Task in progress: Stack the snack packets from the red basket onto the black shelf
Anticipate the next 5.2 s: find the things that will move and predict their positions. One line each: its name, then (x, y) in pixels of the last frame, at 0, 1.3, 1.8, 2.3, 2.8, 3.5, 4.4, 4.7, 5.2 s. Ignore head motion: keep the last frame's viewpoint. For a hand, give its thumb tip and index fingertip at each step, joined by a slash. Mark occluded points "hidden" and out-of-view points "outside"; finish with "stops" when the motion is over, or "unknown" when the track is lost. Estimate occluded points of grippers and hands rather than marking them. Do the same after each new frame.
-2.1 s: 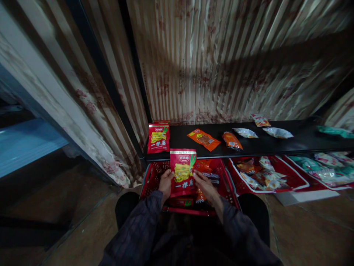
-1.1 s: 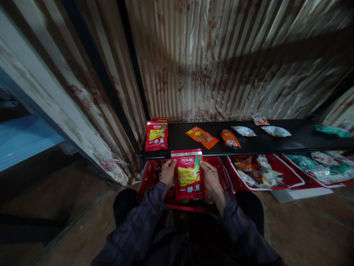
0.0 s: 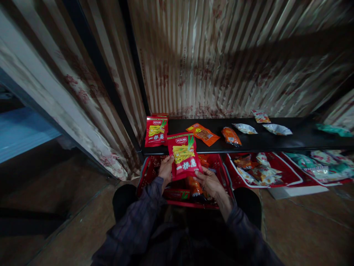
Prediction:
red snack packet with yellow sticks picture: (184, 156) (188, 153) (191, 151) (186, 149) (189, 166) (190, 167) (186, 159) stops
left hand: (176, 154)/(176, 155) (185, 165)/(183, 163) (186, 163)/(178, 152) (188, 157)/(187, 158) (183, 164)/(185, 167) (181, 153)/(183, 155) (177, 147)/(177, 147) (181, 155)/(180, 153) (179, 155)/(179, 154)
right hand: (195, 172)/(195, 168) (200, 167)/(200, 164) (202, 165)/(200, 161) (186, 178)/(183, 170) (203, 151)/(202, 149) (200, 153)/(199, 156) (199, 176)/(199, 174) (201, 174)/(202, 172) (200, 172)/(201, 170)

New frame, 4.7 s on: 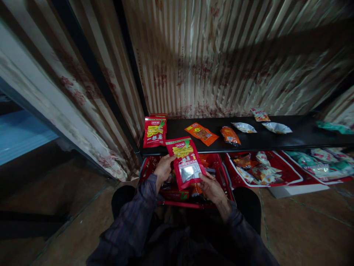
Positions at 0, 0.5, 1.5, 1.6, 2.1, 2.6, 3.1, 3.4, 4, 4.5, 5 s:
red snack packet with yellow sticks picture: (185, 161) (185, 160) (191, 160) (193, 162) (191, 164) (191, 168) (188, 163) (186, 159) (186, 157) (188, 157) (189, 154)
left hand: (179, 156)/(179, 153) (177, 156)/(177, 154) (183, 169)/(183, 170) (183, 171)/(183, 172) (181, 174)/(183, 175) (180, 177)/(180, 181) (180, 173)/(180, 174) (180, 170)/(180, 170) (181, 168)/(181, 169) (185, 171)/(185, 172) (191, 176)/(197, 174)
right hand: (200, 175)/(200, 172) (198, 172)/(199, 170) (205, 165)/(203, 165) (204, 164)/(204, 164) (203, 163)/(203, 163) (203, 161)/(203, 160) (200, 166)/(199, 165) (201, 167)/(199, 166) (201, 167)/(200, 164) (195, 170)/(194, 163) (192, 171)/(193, 164)

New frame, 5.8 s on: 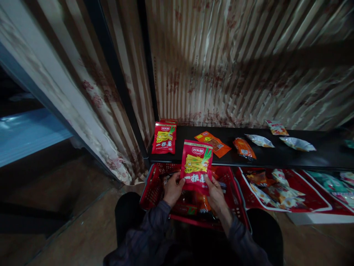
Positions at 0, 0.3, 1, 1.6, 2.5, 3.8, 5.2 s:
red snack packet with yellow sticks picture: (196, 166) (182, 151) (165, 139) (163, 140) stops
left hand: (185, 179)/(184, 175) (173, 164)/(172, 161) (156, 152)/(156, 144) (160, 152)/(157, 144) (164, 152)/(159, 143) (165, 149)/(160, 141) (164, 151)/(162, 142)
right hand: (205, 175)/(203, 175) (190, 157)/(188, 157) (173, 144)/(172, 145) (171, 143)/(170, 143) (174, 136)/(172, 140) unknown

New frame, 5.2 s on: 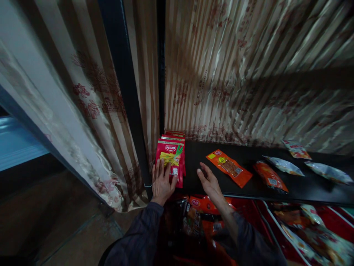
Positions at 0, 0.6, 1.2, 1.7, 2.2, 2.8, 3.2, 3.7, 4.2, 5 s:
red snack packet with yellow sticks picture: hidden outside outside (200, 261) (202, 256) (208, 254) (220, 233) (222, 242) (225, 241) (223, 230)
left hand: (173, 175)/(170, 163) (203, 243)/(202, 237) (199, 248)/(195, 241) (195, 256)/(193, 253) (194, 242)/(195, 244) (204, 231)/(200, 232) (210, 227)/(203, 215) (208, 223)/(204, 215) (209, 218)/(205, 216) (211, 228)/(203, 228)
right hand: (198, 170)/(199, 164) (233, 232)/(225, 223) (222, 249)/(215, 228) (221, 249)/(215, 234) (222, 245)/(214, 232) (218, 260)/(212, 256) (238, 235)/(229, 227) (238, 235)/(230, 227) (242, 232)/(234, 224) (245, 227)/(237, 222)

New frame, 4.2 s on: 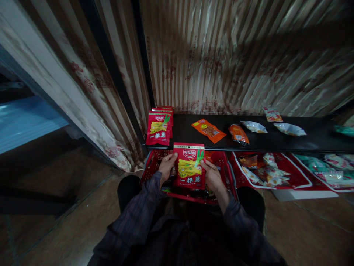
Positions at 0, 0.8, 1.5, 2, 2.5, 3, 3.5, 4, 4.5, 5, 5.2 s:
red snack packet with yellow sticks picture: (189, 166) (189, 161) (185, 153) (186, 153) (190, 159) (190, 159) (190, 155) (191, 147) (182, 159) (183, 162) (184, 162)
left hand: (179, 154)/(180, 157) (181, 160)/(179, 163) (177, 151)/(177, 154) (182, 158)/(180, 156) (183, 164)/(182, 161) (182, 164)/(180, 162) unknown
right hand: (200, 161)/(199, 160) (202, 158)/(201, 159) (197, 171)/(197, 166) (198, 172)/(196, 166) (204, 157)/(201, 156) (203, 157)/(201, 156) (201, 160)/(198, 158) (191, 166)/(190, 157) (189, 170)/(187, 160) (197, 165)/(193, 169) (198, 165)/(194, 169)

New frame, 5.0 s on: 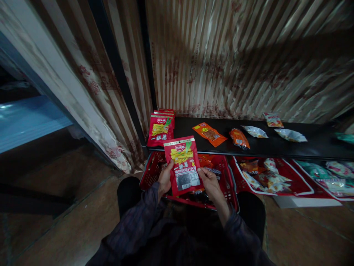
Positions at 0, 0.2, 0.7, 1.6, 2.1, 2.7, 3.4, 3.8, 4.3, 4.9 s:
red snack packet with yellow sticks picture: (184, 165) (184, 165) (182, 158) (184, 158) (184, 156) (196, 154) (192, 153) (185, 148) (170, 136) (161, 130)
left hand: (175, 158)/(179, 158) (176, 158)/(179, 159) (178, 160)/(179, 163) (181, 160)/(182, 163) (185, 161)/(187, 163) (186, 165)/(186, 162) (184, 167)/(178, 166) (176, 161)/(173, 161) (160, 147)/(158, 147) (157, 146)/(155, 140)
right hand: (197, 168)/(193, 172) (199, 168)/(194, 172) (197, 171)/(195, 169) (202, 173)/(195, 165) (186, 178)/(190, 164) (199, 171)/(198, 164) (197, 166)/(197, 162) (189, 160)/(189, 157) (172, 145)/(174, 143) (164, 138)/(166, 136)

